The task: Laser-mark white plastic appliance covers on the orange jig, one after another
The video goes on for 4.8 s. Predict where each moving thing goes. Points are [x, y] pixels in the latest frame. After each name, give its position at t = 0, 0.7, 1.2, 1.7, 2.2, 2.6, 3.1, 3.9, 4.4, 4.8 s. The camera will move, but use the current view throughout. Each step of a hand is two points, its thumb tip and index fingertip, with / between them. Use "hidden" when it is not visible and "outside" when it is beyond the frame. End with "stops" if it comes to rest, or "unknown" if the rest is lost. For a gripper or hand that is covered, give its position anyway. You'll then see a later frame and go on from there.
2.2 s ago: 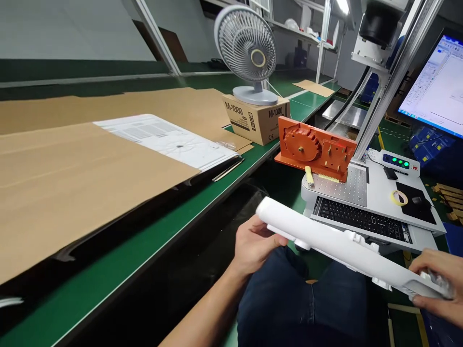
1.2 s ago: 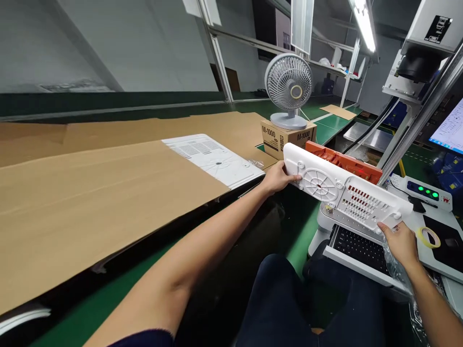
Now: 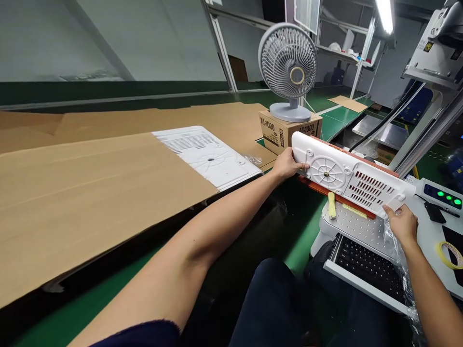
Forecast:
clear plastic bag: [402, 270] [420, 310] outside outside outside outside outside outside stops
right hand: [386, 205]/[392, 207] [394, 216]/[402, 215] [451, 342]/outside [421, 294]/[417, 288] [426, 292]/[425, 302] [426, 294]/[425, 304] [426, 296]/[425, 307] stops

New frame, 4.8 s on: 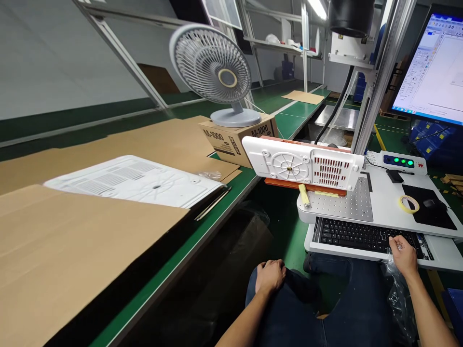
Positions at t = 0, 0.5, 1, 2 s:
clear plastic bag: [399, 298] [398, 297] [398, 295] [371, 239]
left hand: [284, 265]/[283, 269] [284, 265]/[283, 269] [284, 263]/[284, 264] [268, 157]/[251, 149]
right hand: [390, 238]/[393, 247] [390, 238]/[393, 247] [389, 238]/[392, 246] [346, 175]/[354, 173]

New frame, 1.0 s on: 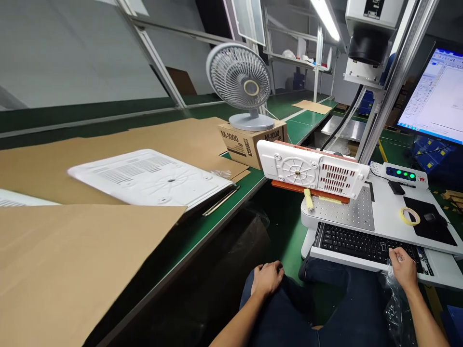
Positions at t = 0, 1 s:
clear plastic bag: [397, 308] [371, 248]
left hand: [282, 268]/[282, 269] [279, 161]/[263, 153]
right hand: [390, 248]/[392, 258] [350, 184]/[358, 183]

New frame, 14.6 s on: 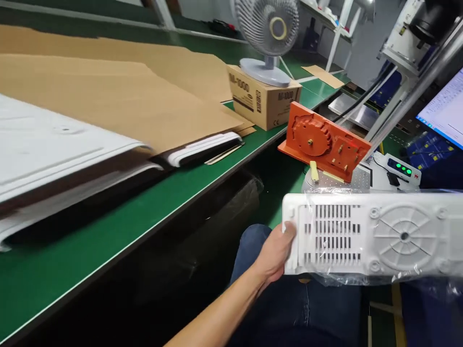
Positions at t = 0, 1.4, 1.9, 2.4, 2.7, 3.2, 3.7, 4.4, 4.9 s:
white slotted plastic cover: hidden hidden [339, 243] [332, 192] [327, 189] [320, 160] [321, 155] [323, 151] [319, 150]
clear plastic bag: hidden hidden hidden [407, 296] [391, 287] [380, 246] [373, 233] [368, 226] [369, 239]

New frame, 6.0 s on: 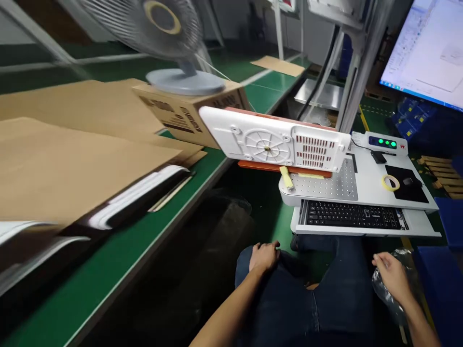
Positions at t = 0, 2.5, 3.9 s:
clear plastic bag: [394, 287] [382, 255] [380, 257]
right hand: [375, 253]/[374, 259] [369, 219]/[372, 229] [370, 219]/[374, 229]

